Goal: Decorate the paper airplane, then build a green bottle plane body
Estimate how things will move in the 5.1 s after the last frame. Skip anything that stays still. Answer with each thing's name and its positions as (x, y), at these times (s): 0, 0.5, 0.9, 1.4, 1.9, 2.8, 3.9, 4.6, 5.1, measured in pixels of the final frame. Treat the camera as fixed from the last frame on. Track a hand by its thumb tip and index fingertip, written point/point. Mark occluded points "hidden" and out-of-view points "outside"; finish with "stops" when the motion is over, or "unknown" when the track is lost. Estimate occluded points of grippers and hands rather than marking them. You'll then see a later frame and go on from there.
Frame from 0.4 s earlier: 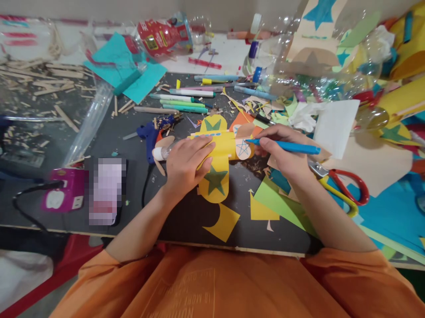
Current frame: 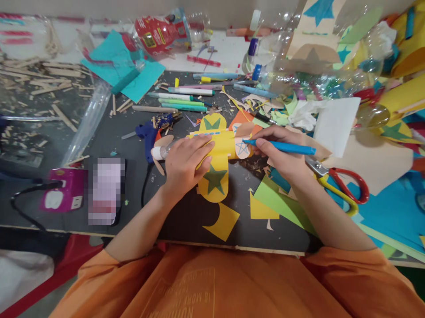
blue marker: (282, 147) (283, 147) (278, 151) (275, 153) (272, 154) (277, 154) (276, 153) (278, 153) (280, 153)
right hand: (252, 139)/(253, 143) (254, 140)/(254, 145) (250, 144)/(250, 146) (247, 148)/(246, 150) (245, 149)/(244, 149) (251, 146)/(249, 151) (248, 147)/(248, 150) (250, 145)/(249, 150) (254, 142)/(254, 149)

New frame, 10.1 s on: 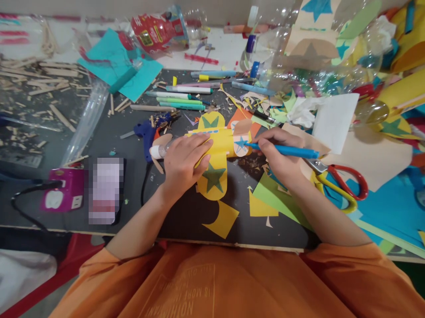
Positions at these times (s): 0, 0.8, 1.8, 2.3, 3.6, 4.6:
blue marker: (283, 149) (278, 156) (292, 151) (293, 149) (292, 148) (277, 160)
right hand: (258, 140)/(255, 149) (253, 146)/(250, 157) (273, 134)/(268, 140) (274, 136)/(270, 141) (267, 137)/(269, 139) (250, 151)/(251, 148)

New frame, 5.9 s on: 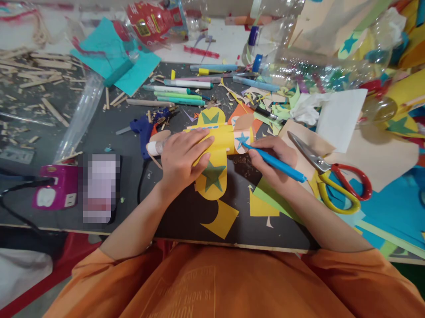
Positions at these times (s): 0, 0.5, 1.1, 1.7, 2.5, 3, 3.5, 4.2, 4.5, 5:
blue marker: (274, 163) (274, 163) (309, 146) (290, 137) (289, 136) (299, 137) (290, 146) (287, 149) stops
right hand: (250, 152)/(250, 153) (248, 153)/(247, 155) (273, 132)/(271, 141) (250, 130)/(257, 144) (251, 132)/(256, 143) (265, 128)/(262, 142) (256, 138)/(258, 147) (255, 143)/(257, 151) (253, 146)/(259, 156) (253, 140)/(256, 150)

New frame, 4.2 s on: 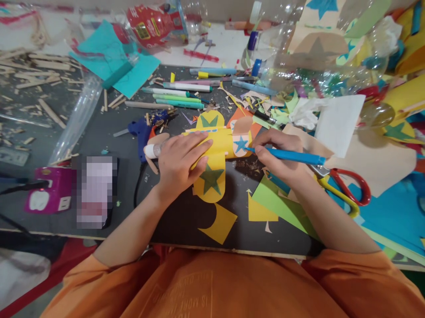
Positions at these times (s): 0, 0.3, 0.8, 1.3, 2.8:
blue marker: (286, 155) (286, 156) (285, 153) (287, 153) (312, 142)
right hand: (253, 147)/(256, 156) (252, 151)/(258, 161) (252, 145)/(255, 154) (252, 144)/(256, 153) (293, 124)/(270, 118)

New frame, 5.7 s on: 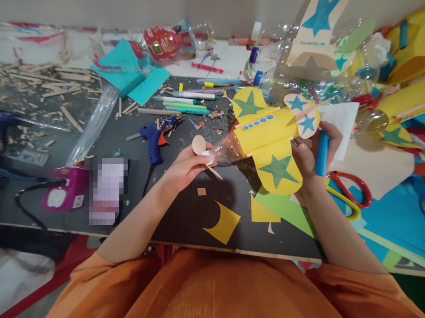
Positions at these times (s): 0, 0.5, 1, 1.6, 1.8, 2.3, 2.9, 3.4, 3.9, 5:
yellow bottle airplane with stars: (262, 135) (234, 97) (230, 107) (242, 113) (240, 111) (252, 95) (312, 25) (271, 22) stops
blue marker: (323, 152) (268, 166) (229, 163) stops
clear plastic bottle with blue cap: (296, 86) (296, 86) (296, 86) (296, 86) (296, 86) (296, 86) hidden hidden (295, 84) (241, 124)
left hand: (211, 158)/(212, 151) (206, 153)/(201, 137) (219, 161)/(205, 142) (229, 169)/(212, 145) (228, 169)/(215, 145) (208, 156)/(213, 138) (204, 152)/(211, 139) (204, 151)/(212, 140) (202, 146)/(211, 141) (214, 155)/(209, 134)
right hand: (297, 147)/(315, 126) (267, 160)/(256, 149) (228, 184)/(225, 168) (225, 169)/(225, 165) (228, 167)/(226, 166) (238, 163)/(234, 159) (256, 70)/(254, 56) (271, 83)/(267, 78) (281, 98)/(289, 79) (234, 160)/(230, 157)

